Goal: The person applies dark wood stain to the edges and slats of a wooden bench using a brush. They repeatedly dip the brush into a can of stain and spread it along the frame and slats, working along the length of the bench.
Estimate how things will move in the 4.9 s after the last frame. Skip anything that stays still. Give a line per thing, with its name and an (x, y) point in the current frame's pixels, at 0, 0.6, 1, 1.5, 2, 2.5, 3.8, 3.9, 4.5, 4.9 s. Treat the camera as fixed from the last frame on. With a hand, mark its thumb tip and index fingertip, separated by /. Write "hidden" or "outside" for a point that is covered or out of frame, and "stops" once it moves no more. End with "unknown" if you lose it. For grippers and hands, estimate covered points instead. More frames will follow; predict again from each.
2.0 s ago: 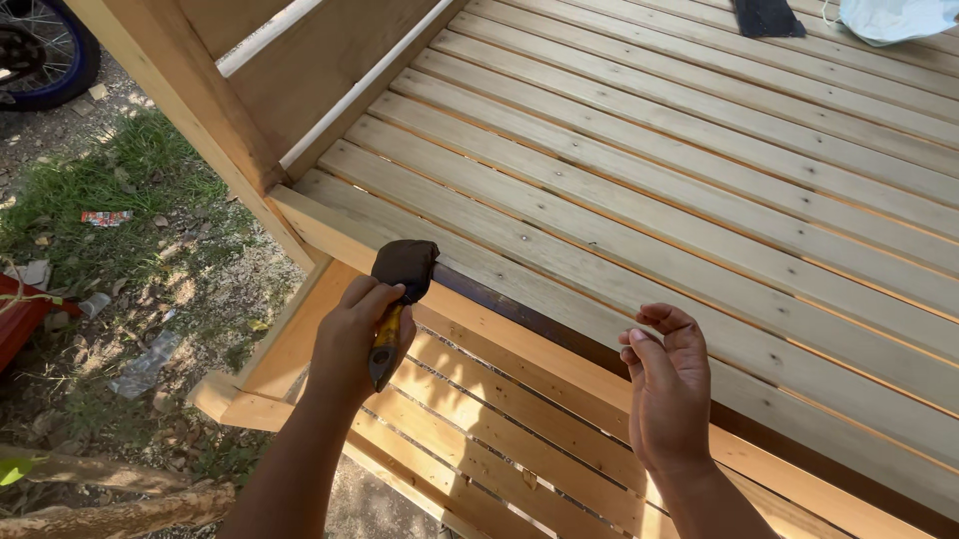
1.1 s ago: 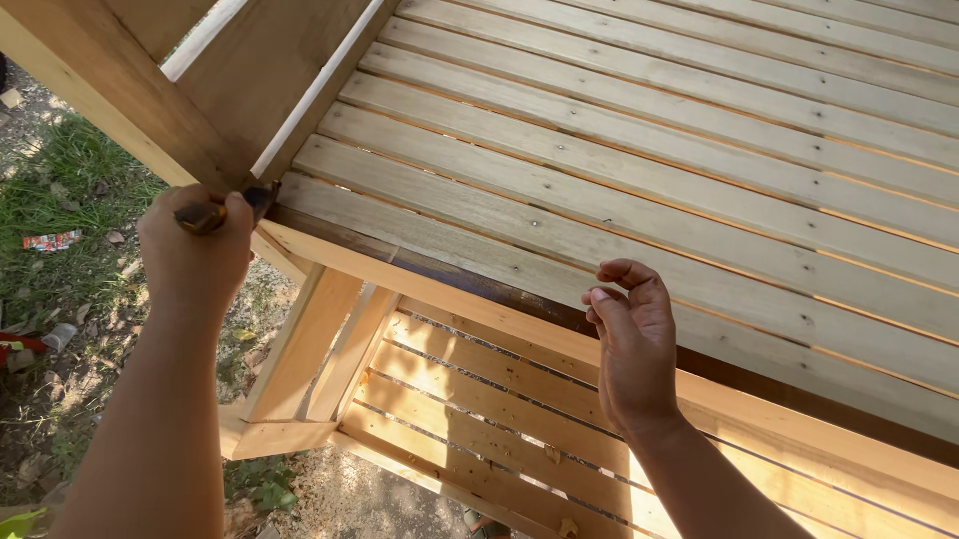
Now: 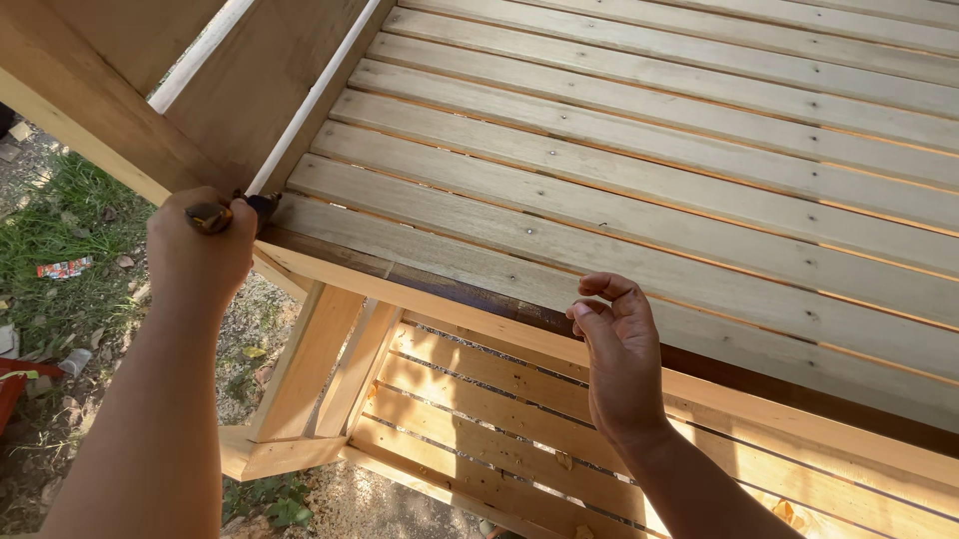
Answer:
paintbrush with yellow and black handle: (234, 214) (403, 296) (277, 266) (344, 287) (252, 272) (485, 305) (261, 227) (296, 236) (731, 398) outside
left hand: (233, 198)/(230, 216) (410, 289)/(402, 290) (254, 247)/(269, 253) (323, 274)/(338, 280) (235, 258)/(246, 265) (476, 285)/(487, 304) (269, 216)/(254, 234) (308, 225)/(288, 251) (774, 410)/(758, 409) outside
right hand: (581, 310)/(585, 285) (583, 309)/(588, 285) (592, 311)/(599, 287) (594, 314)/(601, 290) (613, 319)/(620, 295) (687, 336)/(700, 313) (665, 364)/(678, 340) (681, 373)/(694, 349) (878, 496)/(890, 474) outside

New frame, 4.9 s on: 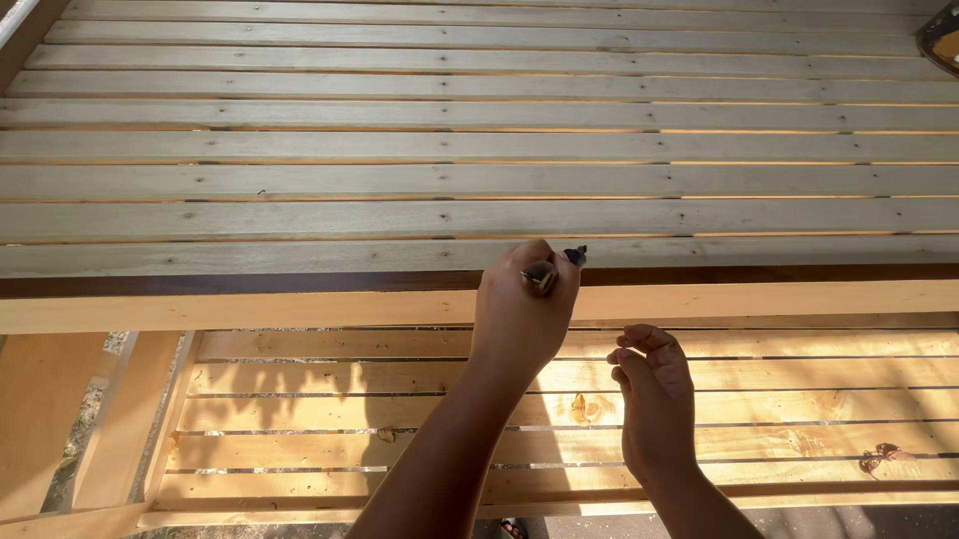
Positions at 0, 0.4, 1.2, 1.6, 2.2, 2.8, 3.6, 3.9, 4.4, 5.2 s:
paintbrush with yellow and black handle: (551, 269) (322, 281) (556, 303) (373, 277) (558, 267) (843, 250) outside outside outside outside
left hand: (563, 258)/(550, 284) (316, 265)/(331, 278) (571, 292)/(560, 304) (363, 250)/(382, 265) (549, 247)/(558, 261) (841, 232)/(844, 244) outside outside outside outside
right hand: (621, 356)/(630, 335) (607, 355)/(613, 334) (627, 349)/(638, 333) (557, 337)/(554, 322) (747, 364)/(746, 354) (940, 400)/(935, 384) outside outside outside outside

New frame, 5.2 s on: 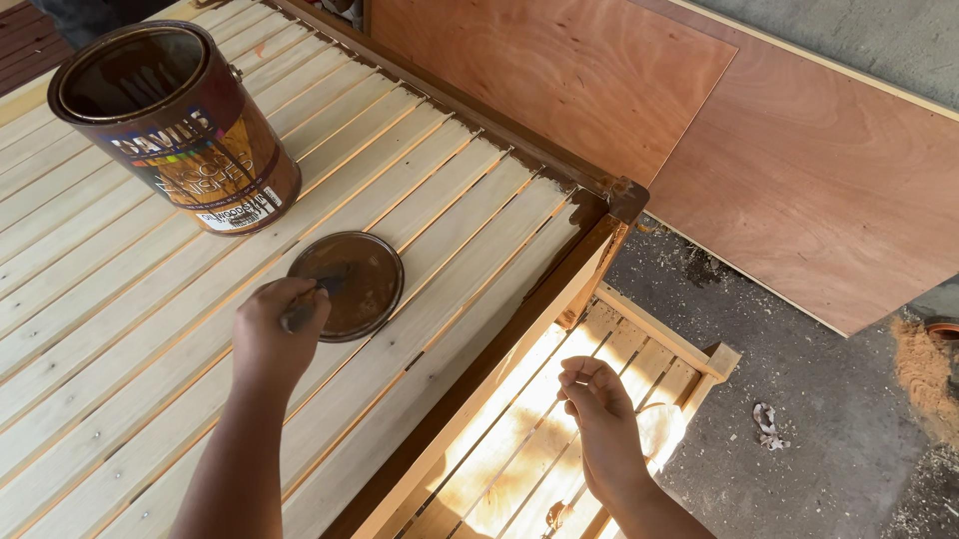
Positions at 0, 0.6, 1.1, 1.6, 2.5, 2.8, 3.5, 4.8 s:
paintbrush with yellow and black handle: (315, 296) (319, 319) (517, 397) (553, 326) (473, 425) (408, 505) (562, 324) (488, 511)
left hand: (319, 294)/(309, 285) (333, 311)/(322, 295) (495, 435)/(535, 398) (551, 358)/(554, 344) (472, 458)/(483, 443) outside/(421, 526) (565, 353)/(575, 339) outside
right hand: (566, 381)/(564, 371) (572, 413)/(571, 404) (611, 435)/(609, 424) (675, 415)/(670, 406) (608, 483)/(604, 472) (559, 528)/(552, 511) (664, 450)/(659, 443) (490, 518)/(466, 506)

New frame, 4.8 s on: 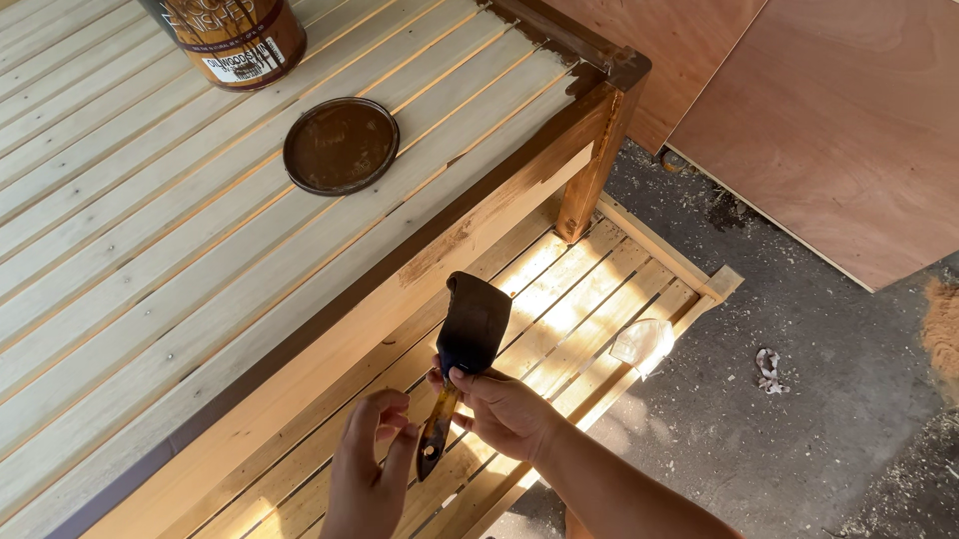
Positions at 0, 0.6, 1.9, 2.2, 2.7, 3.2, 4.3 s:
paintbrush with yellow and black handle: (457, 367) (411, 352) (414, 342) (346, 406) (442, 331) (525, 258) (368, 389)
left hand: (411, 419)/(408, 395) (401, 364)/(415, 392) (411, 354)/(418, 380) (339, 415)/(352, 444) (441, 340)/(451, 364) (526, 261)/(534, 291) (363, 397)/(371, 429)
right hand: (456, 369)/(438, 364) (440, 382)/(426, 378) (532, 370)/(517, 369) (484, 393)/(469, 393) (523, 365)/(506, 366) (588, 329)/(570, 331) (451, 407)/(437, 409)

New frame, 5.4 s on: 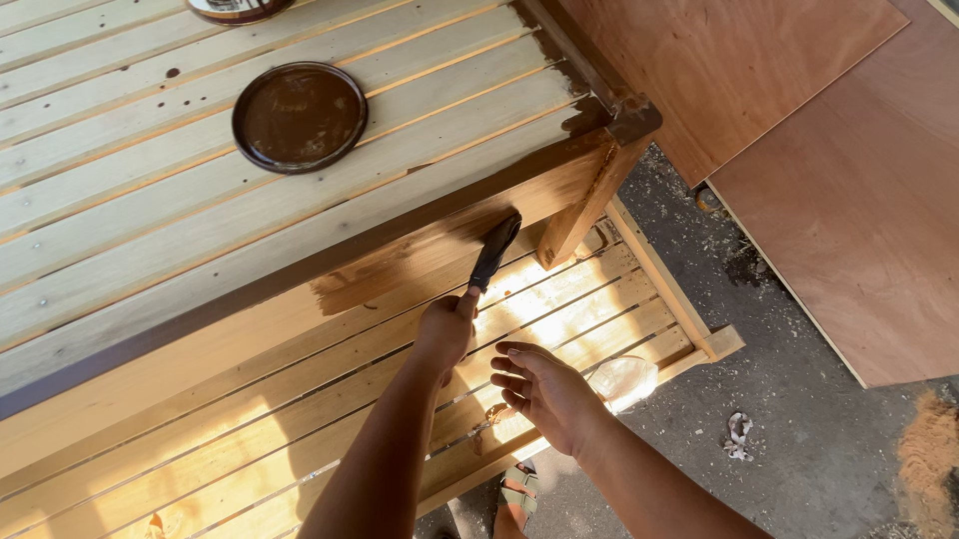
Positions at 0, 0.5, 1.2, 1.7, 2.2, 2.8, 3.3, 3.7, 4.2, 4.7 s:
paintbrush with yellow and black handle: (478, 283) (290, 386) (258, 407) (494, 287) (380, 336) (362, 302) (356, 310) (384, 302) (352, 310) (490, 248)
left hand: (473, 289)/(474, 324) (285, 395)/(297, 424) (264, 414)/(297, 429) (500, 291)/(522, 313) (382, 341)/(396, 379) (348, 312)/(340, 354) (346, 319)/(336, 357) (371, 312)/(367, 347) (341, 316)/(334, 355) (481, 253)/(477, 291)
right hand: (514, 350)/(497, 351) (398, 406)/(382, 407) (449, 398)/(433, 399) (573, 341)/(549, 342) (514, 358)/(499, 361) (485, 391)/(467, 389) (467, 364)/(449, 364) (452, 368)/(437, 367) (449, 366)/(433, 365) (542, 319)/(522, 318)

